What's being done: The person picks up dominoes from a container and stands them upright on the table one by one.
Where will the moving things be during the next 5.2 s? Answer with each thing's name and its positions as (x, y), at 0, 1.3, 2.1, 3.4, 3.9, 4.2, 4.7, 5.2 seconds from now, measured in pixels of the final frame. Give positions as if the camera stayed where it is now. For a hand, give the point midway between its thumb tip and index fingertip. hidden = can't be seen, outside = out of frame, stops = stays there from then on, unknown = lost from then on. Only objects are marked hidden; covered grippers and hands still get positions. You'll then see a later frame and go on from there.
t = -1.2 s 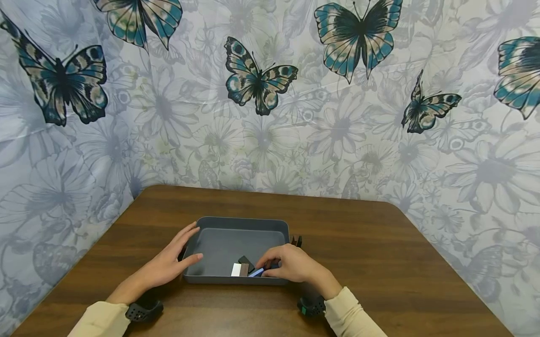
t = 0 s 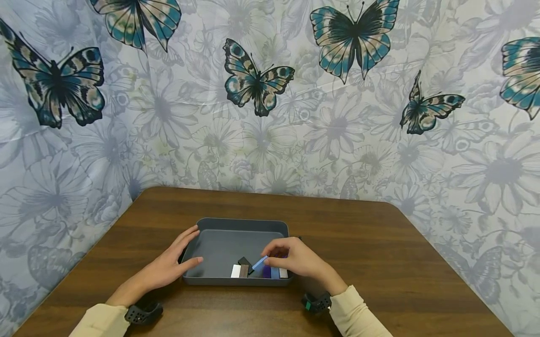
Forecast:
light blue domino: (260, 263) (281, 237) (302, 227) (304, 244) stops
right hand: (262, 263) (285, 237) (306, 227) (306, 244) (303, 246) (301, 249) stops

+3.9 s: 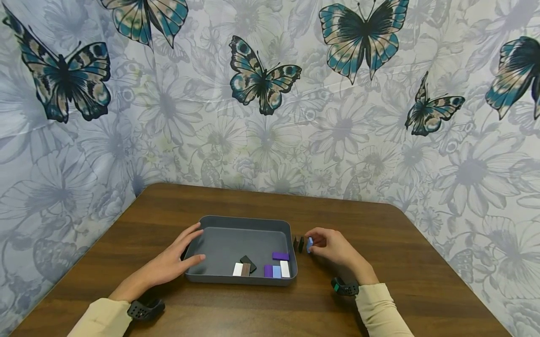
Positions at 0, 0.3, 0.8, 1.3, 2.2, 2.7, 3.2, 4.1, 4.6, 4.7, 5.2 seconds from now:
right hand: (307, 246) (305, 249) (304, 250) (304, 250) (305, 238) (298, 234) (288, 241) (272, 256) (273, 259) stops

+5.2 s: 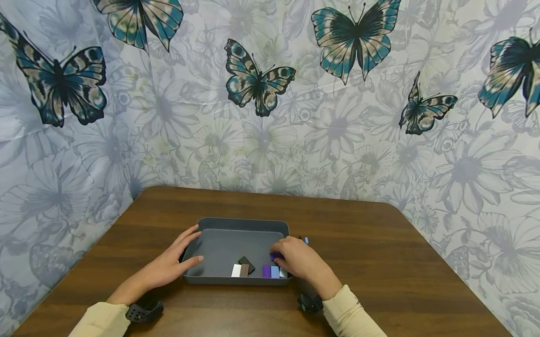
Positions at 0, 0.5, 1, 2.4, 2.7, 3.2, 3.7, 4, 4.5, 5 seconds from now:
purple domino: (278, 256) (275, 254) (274, 252) (295, 229) (300, 227) (311, 225) (314, 230) (314, 237) (313, 244) (312, 245)
right hand: (272, 260) (270, 257) (272, 254) (294, 230) (301, 227) (311, 226) (315, 232) (315, 238) (314, 244) (311, 248)

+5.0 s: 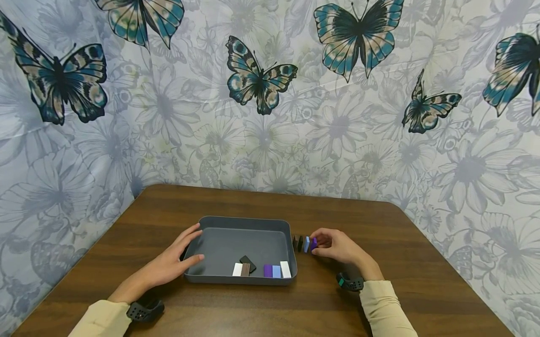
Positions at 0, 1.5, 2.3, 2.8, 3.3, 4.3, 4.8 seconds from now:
right hand: (312, 248) (310, 249) (311, 235) (306, 230) (293, 237) (272, 253) (261, 260)

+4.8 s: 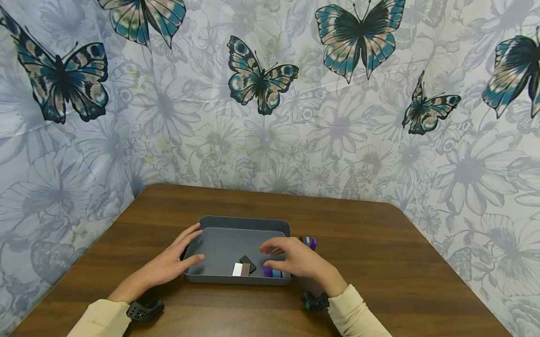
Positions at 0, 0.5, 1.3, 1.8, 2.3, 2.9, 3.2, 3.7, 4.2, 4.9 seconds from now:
brown domino: (246, 270) (246, 270) (246, 269) (244, 270) (243, 272) (245, 272) (249, 269) (252, 265) (254, 265) (265, 255)
right hand: (262, 260) (250, 267) (250, 269) (249, 269) (241, 273) (246, 274) (249, 270) (253, 267) (254, 269) (263, 262)

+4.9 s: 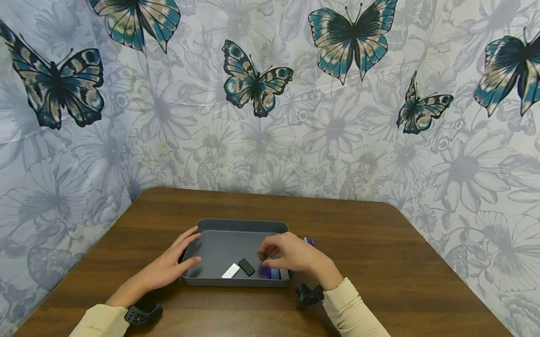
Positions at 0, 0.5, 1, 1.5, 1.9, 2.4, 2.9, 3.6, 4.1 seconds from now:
brown domino: (262, 256) (275, 242) (286, 235) (301, 229) (311, 227) (318, 230) (320, 237) (318, 245) (318, 246)
right hand: (260, 264) (274, 250) (286, 241) (300, 234) (310, 233) (318, 236) (320, 241) (318, 250) (317, 251)

